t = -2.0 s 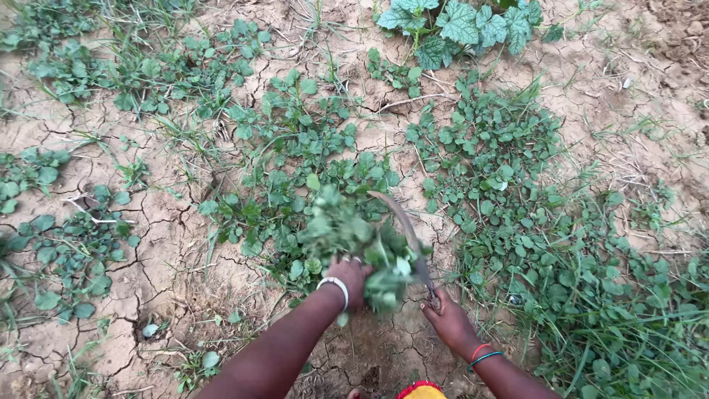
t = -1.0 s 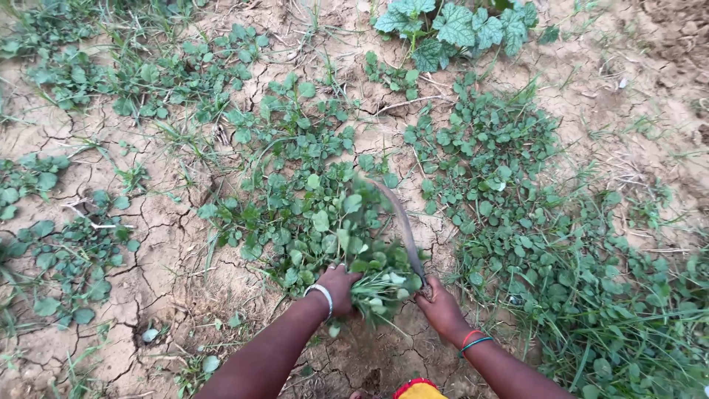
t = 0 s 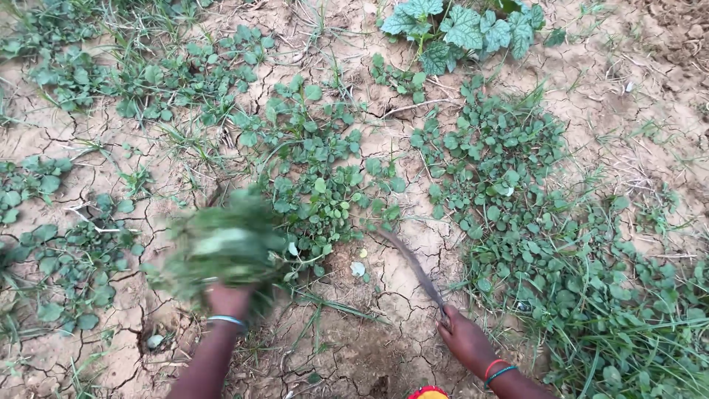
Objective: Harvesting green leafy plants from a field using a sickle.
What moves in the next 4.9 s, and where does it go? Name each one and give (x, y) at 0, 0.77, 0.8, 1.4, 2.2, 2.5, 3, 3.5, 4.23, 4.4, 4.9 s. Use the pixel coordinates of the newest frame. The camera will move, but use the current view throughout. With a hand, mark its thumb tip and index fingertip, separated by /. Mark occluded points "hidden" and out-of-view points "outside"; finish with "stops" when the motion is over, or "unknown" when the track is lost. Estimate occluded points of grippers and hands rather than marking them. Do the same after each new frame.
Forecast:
curved metal sickle: (417, 267) (391, 257) (385, 255) (386, 263) (386, 263) (423, 265) (411, 280) (403, 287) (392, 245) (390, 247) (388, 262)
large bunch of leafy greens: (224, 249) (244, 252) (244, 252) (248, 250) (254, 219) (279, 226) (327, 245) (319, 254) (156, 260) (225, 233) (224, 237)
left hand: (260, 277)/(230, 265) (274, 294)/(248, 274) (275, 294)/(248, 274) (275, 288)/(246, 271) (274, 247)/(253, 238) (305, 250)/(290, 243) (355, 308)/(345, 267) (340, 313)/(330, 280) (174, 265)/(177, 258) (239, 265)/(225, 257) (234, 256)/(223, 249)
right hand: (438, 325)/(448, 315) (428, 300)/(429, 295) (422, 296)/(422, 294) (424, 291)/(429, 298) (434, 294)/(427, 290) (481, 319)/(478, 311) (435, 318)/(434, 293) (424, 330)/(430, 316) (415, 295)/(424, 295) (413, 297)/(424, 297) (422, 308)/(429, 296)

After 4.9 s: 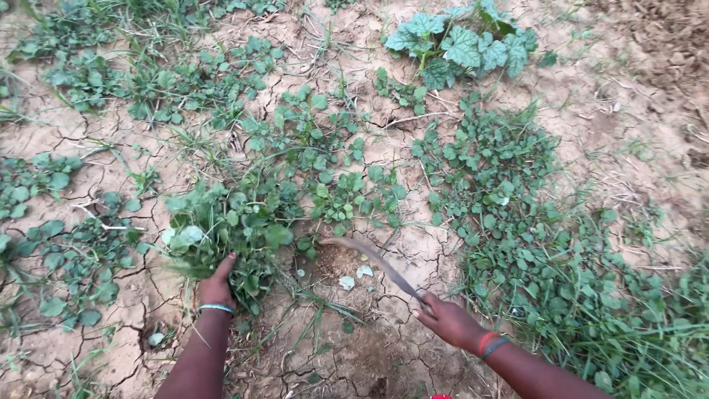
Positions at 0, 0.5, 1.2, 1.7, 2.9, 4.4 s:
curved metal sickle: (384, 266) (372, 251) (379, 277) (376, 277) (411, 271) (375, 309)
large bunch of leafy greens: (225, 235) (279, 144) (276, 201) (282, 199) stops
small handful of grass and leaves: hidden hidden hidden hidden (354, 290) (305, 288)
left hand: (233, 254)/(221, 247) (295, 178)/(251, 143) (273, 205)/(283, 194) (325, 288)/(318, 270) (345, 298)/(328, 287) (304, 294)/(305, 291)
right hand: (416, 313)/(424, 301) (403, 297)/(413, 293) (424, 323)/(431, 313) (420, 320)/(426, 308) (464, 293)/(466, 292) (432, 342)/(426, 330)

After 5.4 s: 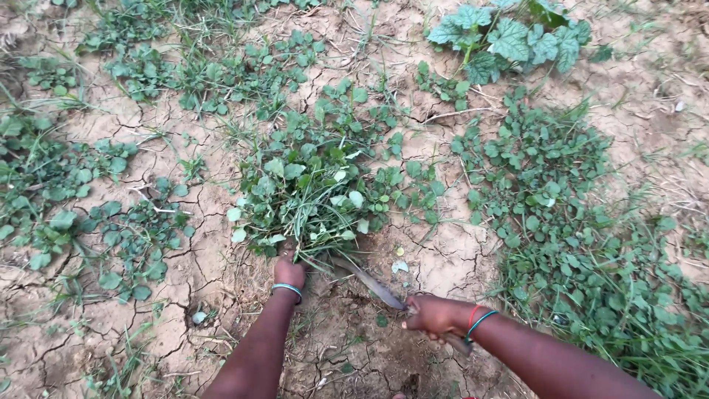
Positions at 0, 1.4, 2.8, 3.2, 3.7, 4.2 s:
curved metal sickle: (371, 284) (417, 262) (411, 150) (412, 160) (414, 203) (381, 199)
small handful of grass and leaves: (312, 257) (296, 292) (368, 175) (381, 180) (325, 180) (325, 180)
left hand: (310, 258)/(295, 249) (291, 302)/(291, 297) (361, 208)/(358, 189) (381, 214)/(359, 165) (341, 184)/(334, 201) (341, 180)/(344, 198)
right hand: (409, 327)/(406, 310) (463, 314)/(469, 301) (421, 205)/(429, 196) (418, 216)/(426, 210) (428, 257)/(437, 255) (408, 233)/(409, 234)

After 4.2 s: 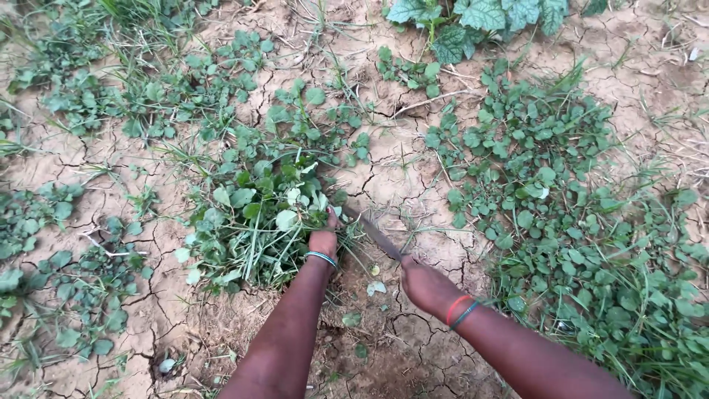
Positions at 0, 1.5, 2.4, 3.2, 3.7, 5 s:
curved metal sickle: (374, 234) (410, 247) (415, 271) (360, 248) (398, 292) (369, 237)
large bunch of leafy greens: (250, 224) (250, 224) (250, 224) (291, 222) (313, 270) (358, 297)
small handful of grass and leaves: (316, 211) (297, 206) (347, 246) hidden hidden hidden
left hand: (332, 210)/(340, 226) (313, 234)/(311, 226) (348, 278)/(342, 264) (315, 254)/(267, 225) (292, 300)/(285, 280) (321, 322)/(323, 289)
right hand: (409, 273)/(410, 271) (447, 302)/(453, 291) (457, 328)/(461, 313) (390, 291)/(389, 269) (426, 323)/(422, 303) (426, 272)/(424, 266)

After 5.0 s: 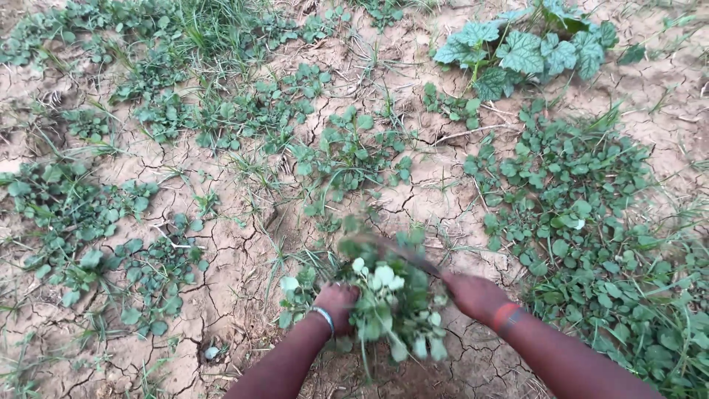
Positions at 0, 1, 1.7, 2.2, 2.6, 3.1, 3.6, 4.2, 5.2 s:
curved metal sickle: (397, 250) (376, 220) (399, 258) (409, 274) (416, 287) (366, 262) (377, 286) (356, 272) (339, 273)
large bunch of leafy greens: (382, 299) (389, 334) (246, 291) (369, 267) (363, 257) (317, 231) (334, 250) (320, 240) (286, 245)
left hand: (347, 327)/(351, 296) (346, 333)/(350, 317) (273, 325)/(265, 301) (339, 273)/(337, 262) (335, 280)/(334, 276) (318, 265)/(291, 258) (314, 275)/(308, 281) (312, 270)/(296, 264) (275, 274)/(270, 274)
right hand: (450, 287)/(448, 282) (429, 269)/(433, 256) (441, 308)/(446, 292) (431, 295)/(426, 289) (440, 311)/(428, 294) (396, 295)/(389, 272) (410, 320)/(408, 309) (387, 289)/(380, 285) (377, 296)/(372, 287)

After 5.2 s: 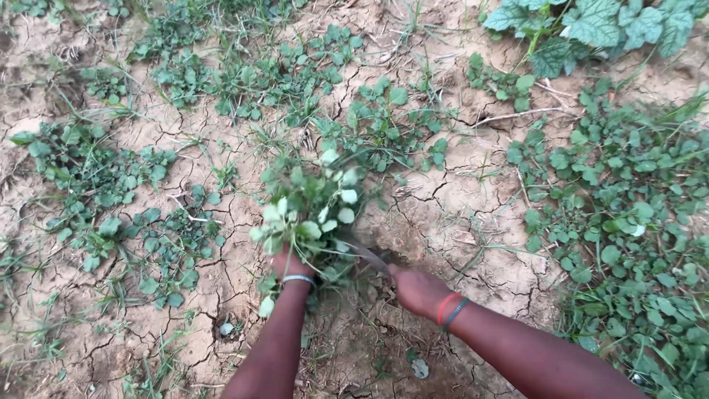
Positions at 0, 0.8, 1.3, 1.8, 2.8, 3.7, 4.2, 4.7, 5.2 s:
curved metal sickle: (363, 253) (409, 301) (414, 252) (395, 223) (414, 248) (474, 324) (465, 315) (456, 306) (448, 297)
large bunch of leafy greens: (310, 216) (353, 251) (368, 213) (337, 191) (394, 208) (413, 286) (417, 273) (402, 272) (398, 245)
left hand: (294, 244)/(289, 243) (317, 265)/(316, 262) (325, 228)/(331, 220) (331, 226)/(308, 207) (370, 221)/(368, 203) (372, 292)/(384, 275) (383, 300)/(391, 272) (364, 293)/(366, 282) (378, 273)/(375, 260)
right hand: (402, 282)/(396, 271) (445, 334)/(445, 333) (430, 295)/(435, 282) (424, 250)/(421, 250) (438, 278)/(429, 262) (490, 358)/(483, 334) (471, 320)/(469, 301) (466, 328)/(464, 299) (473, 328)/(468, 319)

